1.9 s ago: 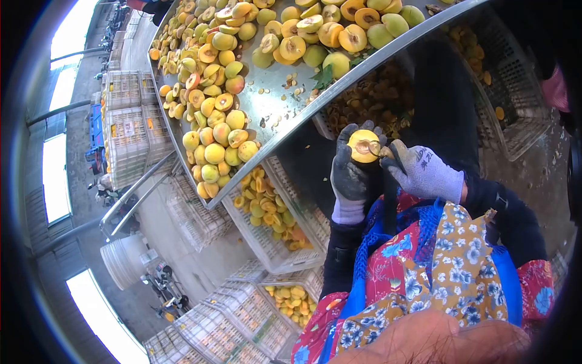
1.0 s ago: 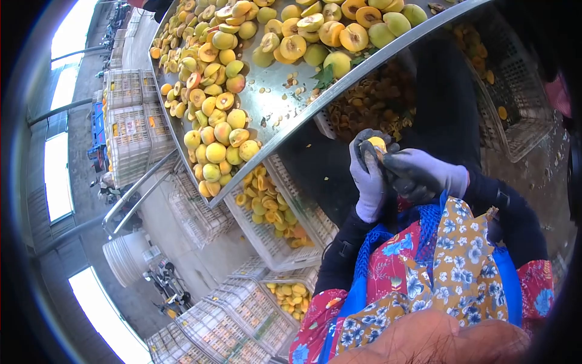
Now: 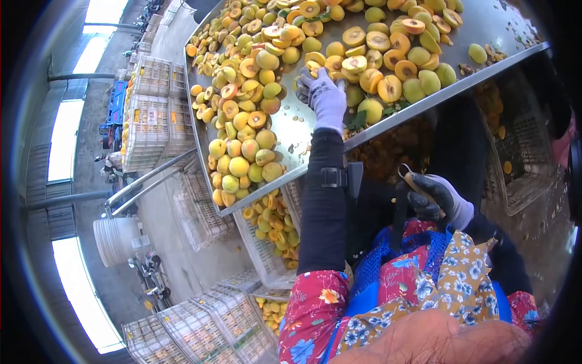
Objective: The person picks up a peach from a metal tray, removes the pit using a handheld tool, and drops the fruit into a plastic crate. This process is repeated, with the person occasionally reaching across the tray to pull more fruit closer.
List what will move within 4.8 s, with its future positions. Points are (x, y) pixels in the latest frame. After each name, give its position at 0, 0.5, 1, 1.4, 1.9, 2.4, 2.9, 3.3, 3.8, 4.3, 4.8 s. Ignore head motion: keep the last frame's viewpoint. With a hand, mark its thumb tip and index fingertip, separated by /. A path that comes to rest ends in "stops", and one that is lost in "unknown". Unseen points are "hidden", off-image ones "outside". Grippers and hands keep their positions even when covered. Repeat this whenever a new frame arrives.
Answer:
metal pitting tool: (407, 177) (385, 159) (384, 175) (385, 178) (391, 162) (383, 151) (387, 167) (394, 167) (397, 163) (389, 160) (391, 174)
yellow peach half: (329, 79) (361, 148) (372, 164) (382, 163) hidden hidden hidden hidden hidden hidden hidden
orange-yellow peach half: (325, 91) (325, 91) (325, 91) (325, 91) (325, 91) (363, 138) (377, 155) (369, 165) hidden hidden hidden
yellow-green peach half: (306, 88) (306, 88) (306, 88) (306, 88) (306, 88) (306, 88) (306, 88) (306, 88) (310, 91) (372, 156) (381, 163)
left hand: (345, 79)/(320, 64) (344, 134)/(358, 127) (353, 153)/(370, 148) (358, 154)/(385, 147) (297, 132)/(281, 135) (352, 124)/(358, 121) (361, 150)/(373, 143) (350, 156)/(360, 153) (320, 95)/(301, 80) (349, 148)/(371, 138) (371, 158)/(372, 151)
right hand: (418, 171)/(407, 187) (393, 176)/(396, 165) (388, 193)/(393, 174) (394, 170)/(395, 191) (397, 160)/(400, 179) (388, 165)/(394, 153) (387, 183)/(392, 168) (405, 161)/(406, 183) (404, 163)/(406, 182) (394, 180)/(403, 161) (392, 188)/(392, 183)

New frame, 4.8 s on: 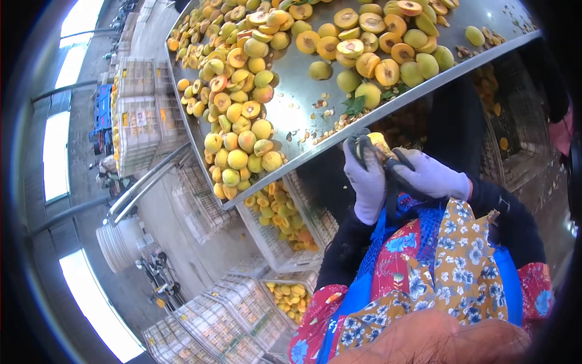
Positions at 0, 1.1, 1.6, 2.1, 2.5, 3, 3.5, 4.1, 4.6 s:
metal pitting tool: (387, 155) (390, 168) (396, 151) (391, 147) (391, 156) (392, 157) (400, 162) (400, 149) (392, 147)
yellow-green peach half: (376, 144) (344, 170) hidden hidden hidden hidden hidden hidden hidden
green-skinned peach half: (348, 81) (348, 81) (335, 78) (372, 140) (378, 149) (382, 145) (370, 156) hidden hidden
small greenish peach half: (320, 70) (320, 70) (320, 70) (320, 70) (320, 70) (320, 70) (320, 70) (319, 72) (373, 140)
left hand: (366, 140)/(366, 132) (333, 172)/(337, 164) (345, 86)/(332, 72) (345, 129)/(370, 124) (358, 140)/(377, 133) (370, 142)/(377, 132) (359, 151)/(365, 142) (324, 73)/(308, 62) (342, 127)/(375, 122)
right hand: (390, 169)/(389, 163) (398, 162)/(398, 186) (403, 150)/(404, 169) (395, 166)/(401, 149) (393, 174)/(401, 157) (390, 159)/(399, 180) (408, 154)/(409, 177) (409, 147)/(401, 158) (395, 164)/(402, 152)

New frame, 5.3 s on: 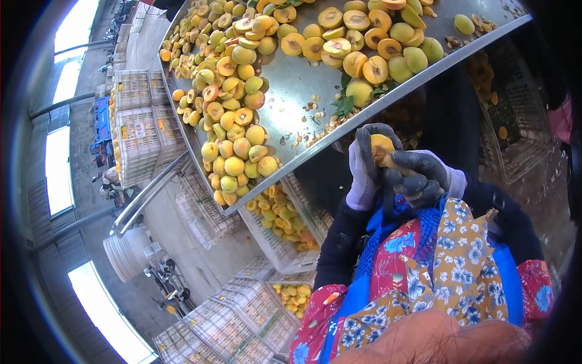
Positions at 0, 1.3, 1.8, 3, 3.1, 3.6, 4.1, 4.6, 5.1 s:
metal pitting tool: (387, 160) (389, 148) (390, 148) (385, 161) (385, 161) (392, 162) (386, 164) (381, 165) (376, 166)
large yellow peach half: (359, 92) (371, 142) (370, 144) (374, 157) (375, 158) (378, 150) (381, 140) (380, 150) (372, 150)
left hand: (357, 131)/(386, 130) (354, 138)/(366, 118) (358, 150)/(359, 126) (359, 147)/(366, 142) (361, 147)/(366, 141) (376, 148)/(368, 139) (374, 136)/(380, 137) (368, 156)/(374, 141) (351, 148)/(366, 140)
right hand: (396, 150)/(401, 174) (394, 166)/(400, 148) (395, 165)/(401, 149) (390, 180)/(398, 162) (390, 179)/(398, 162) (397, 174)/(390, 182) (397, 160)/(399, 177) (397, 170)/(403, 181) (382, 162)/(386, 180)

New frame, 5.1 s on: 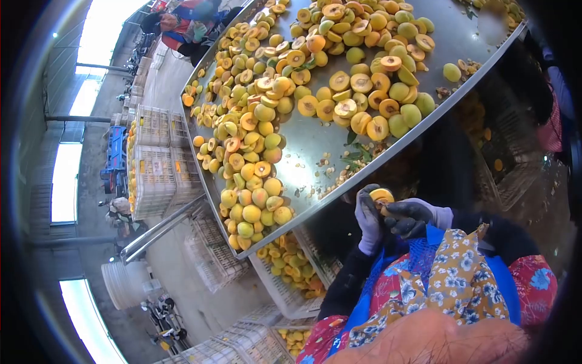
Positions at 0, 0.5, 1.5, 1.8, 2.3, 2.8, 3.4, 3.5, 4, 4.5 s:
metal pitting tool: (385, 209) (387, 192) (386, 188) (386, 193) (387, 193) (389, 196) (386, 202) (385, 204) (386, 190) (392, 181)
pale yellow peach half: (346, 108) (346, 108) (374, 185) (374, 187) (375, 187) (379, 187) (383, 193) (380, 193) hidden hidden
orange peach half: hidden hidden (332, 135) (332, 135) (332, 135) (332, 135) (332, 135) (332, 135) (332, 135) (356, 169)
left hand: (363, 195)/(376, 188) (317, 136)/(301, 138) (350, 179)/(370, 173) (360, 185)/(365, 177) (362, 186)/(370, 180) (368, 187)/(373, 181) (365, 185)/(381, 180) (358, 188)/(378, 183) (323, 141)/(305, 133) (353, 163)/(352, 158)
right hand: (389, 206)/(393, 220) (395, 187)/(393, 202) (393, 202)/(396, 187) (389, 207)/(395, 194) (391, 209)/(397, 193) (387, 208)/(395, 208) (392, 196)/(397, 214) (392, 197)/(398, 213) (394, 189)/(396, 204) (393, 187)/(394, 198)

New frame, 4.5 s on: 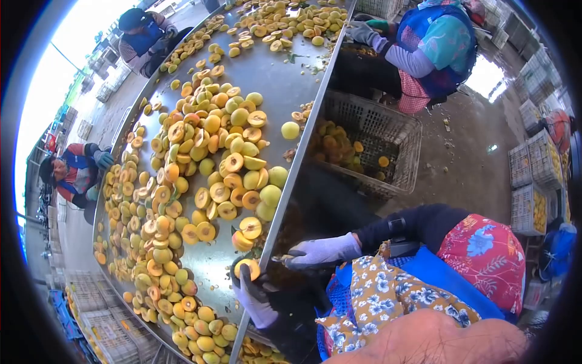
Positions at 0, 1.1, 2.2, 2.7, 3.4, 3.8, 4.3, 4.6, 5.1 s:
metal pitting tool: (284, 259) (289, 270) (296, 271) (290, 276) (295, 265) (297, 272) stops
orange peach half: (247, 269) (272, 273) (280, 272) (284, 271) (274, 278) (281, 277) (277, 274) stops
left hand: (242, 265)/(242, 259) (261, 276)/(269, 265) (269, 271)/(276, 264) (273, 269)/(281, 264) (288, 276)/(274, 268) (265, 281)/(278, 267) (274, 279)/(274, 265) (264, 280)/(269, 265) (277, 280)/(275, 265)
right hand: (286, 265)/(296, 269) (296, 281)/(296, 269) (297, 279)/(307, 274) (294, 275)/(308, 282) (304, 274)/(305, 264) (304, 280)/(305, 268) (301, 281)/(303, 275) (302, 279)/(306, 268) (300, 279)/(307, 275)

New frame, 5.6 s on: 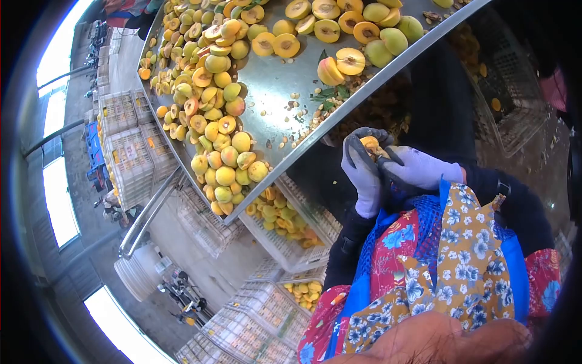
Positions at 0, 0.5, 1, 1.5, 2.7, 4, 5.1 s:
metal pitting tool: (380, 152) (374, 150) (375, 134) (387, 128) (374, 132) (378, 131) (385, 144)
red-blushed cut peach: (330, 72) (330, 72) (330, 72) (267, 117) (260, 119) (363, 126) (359, 138)
left hand: (350, 139)/(370, 131) (344, 131)/(369, 124) (277, 168)/(254, 171) (275, 115)/(250, 111) (262, 113)/(251, 108) (346, 126)/(354, 114) (338, 131)/(350, 122)
right hand: (379, 166)/(383, 163) (382, 151)/(386, 170) (387, 132)/(377, 136) (390, 129)/(389, 135) (385, 143)/(382, 136) (382, 146)/(390, 136) (393, 135)/(397, 156)

